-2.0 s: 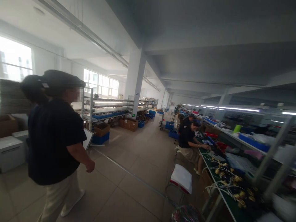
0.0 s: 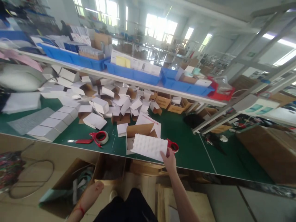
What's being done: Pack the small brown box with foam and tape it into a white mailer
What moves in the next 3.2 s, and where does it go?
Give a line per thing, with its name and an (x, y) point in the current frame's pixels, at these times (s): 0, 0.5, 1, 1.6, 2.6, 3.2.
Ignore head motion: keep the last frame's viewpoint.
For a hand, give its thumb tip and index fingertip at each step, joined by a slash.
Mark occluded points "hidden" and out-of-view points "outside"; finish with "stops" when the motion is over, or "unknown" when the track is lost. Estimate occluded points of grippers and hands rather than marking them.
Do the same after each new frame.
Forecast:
white egg-crate foam pad: (150, 147) (142, 140) (140, 141) (139, 142) (140, 140) (143, 140)
left hand: (105, 182)/(104, 186) (128, 150)/(122, 148) (128, 147)/(127, 146) (124, 147)/(126, 151) (135, 147)/(137, 146) (138, 152)/(133, 155)
right hand: (161, 151)/(164, 149) (153, 138)/(154, 140) (151, 138)/(151, 136) (153, 137)/(152, 137) (152, 139)/(152, 140) (156, 140)/(160, 144)

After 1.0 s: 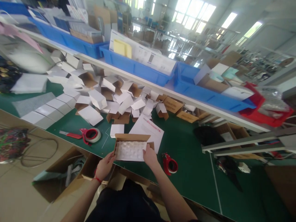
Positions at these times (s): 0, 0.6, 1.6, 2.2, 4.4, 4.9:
left hand: (113, 157)/(114, 154) (110, 156)/(110, 161) (120, 161)/(123, 159) (119, 173)/(115, 170) unknown
right hand: (145, 150)/(146, 148) (146, 150)/(147, 149) (146, 151)/(146, 152) (148, 158)/(152, 164) (65, 157)/(66, 152) (71, 143)/(72, 143)

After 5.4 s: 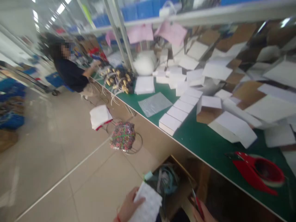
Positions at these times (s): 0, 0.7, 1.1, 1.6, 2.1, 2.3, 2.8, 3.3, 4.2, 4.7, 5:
white egg-crate foam pad: (146, 205) (157, 204) (157, 206) (157, 207) (158, 210) (157, 209) (158, 203) (152, 193) (156, 199) stops
red utility knife: (198, 204) (174, 193) (174, 196) (173, 194) (173, 194) (171, 192) (173, 191) (169, 187) (171, 191) (170, 188) (169, 189)
left hand: (144, 197)/(145, 192) (165, 192)/(163, 192) (166, 193)/(164, 193) (166, 193)/(163, 193) (165, 195)/(163, 194) (164, 193)/(162, 192) (163, 191)/(161, 189) (161, 188)/(159, 187) (163, 190)/(160, 188) (161, 189)/(159, 186) (160, 189)/(158, 186)
right hand: (191, 201)/(188, 197) (176, 202)/(174, 198) (174, 203)/(174, 201) (174, 202)/(174, 202) (174, 201)/(174, 200) (172, 199)/(172, 198) (172, 197)/(172, 197) (170, 196)/(169, 196) (171, 198)/(171, 198) stops

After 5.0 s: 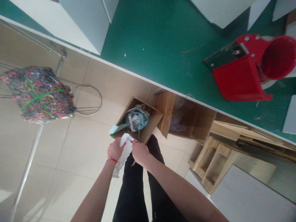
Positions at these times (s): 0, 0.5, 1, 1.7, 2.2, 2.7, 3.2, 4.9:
white egg-crate foam pad: (121, 155) (123, 159) (122, 161) (123, 159) (113, 153) (108, 165) (108, 176) hidden
red utility knife: (131, 142) (134, 145) (135, 147) (135, 146) (141, 138) (133, 139) (131, 149) outside
left hand: (124, 143)/(122, 140) (126, 146)/(124, 144) (124, 147)/(122, 146) (123, 147)/(121, 145) (110, 137)/(109, 137) (105, 153)/(102, 144) (112, 159)/(110, 153) unknown
right hand: (136, 147)/(135, 145) (138, 151)/(137, 148) (138, 152)/(137, 150) (137, 151)/(136, 149) (142, 142)/(143, 142) (132, 153)/(132, 150) (130, 165)/(130, 162) unknown

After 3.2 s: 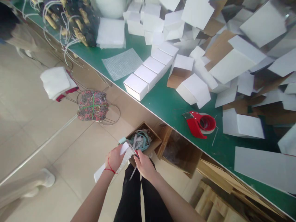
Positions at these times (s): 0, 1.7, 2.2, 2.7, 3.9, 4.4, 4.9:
white egg-crate foam pad: (118, 162) outside outside outside outside outside outside
red utility knife: (136, 152) outside outside stops
left hand: (125, 151)/(124, 148) outside outside outside outside outside outside
right hand: (135, 156)/(135, 156) outside outside outside outside outside outside

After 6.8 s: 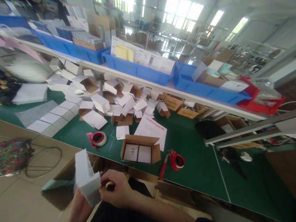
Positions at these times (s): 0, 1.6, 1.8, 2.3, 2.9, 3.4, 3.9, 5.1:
white egg-crate foam pad: (87, 178) (165, 159) (151, 154) (139, 150) (138, 151) (137, 150) (139, 151) hidden
left hand: (85, 180)/(93, 174) (127, 166)/(127, 166) (126, 164)/(127, 164) (124, 159)/(121, 157) (133, 165)/(140, 158) (131, 165)/(140, 158) (127, 164)/(129, 160) (126, 164)/(134, 158)
right hand: (98, 194)/(98, 192) (180, 156)/(182, 150) (164, 151)/(167, 145) (150, 145)/(154, 141) (150, 154)/(151, 146) (148, 157)/(147, 153) (167, 151)/(164, 150) (151, 149)/(149, 144)

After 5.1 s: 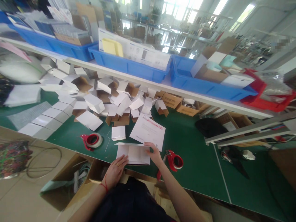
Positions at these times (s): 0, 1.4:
left hand: (121, 167)/(129, 161) (123, 163)/(131, 147)
right hand: (147, 151)/(145, 145) (139, 167)/(135, 152)

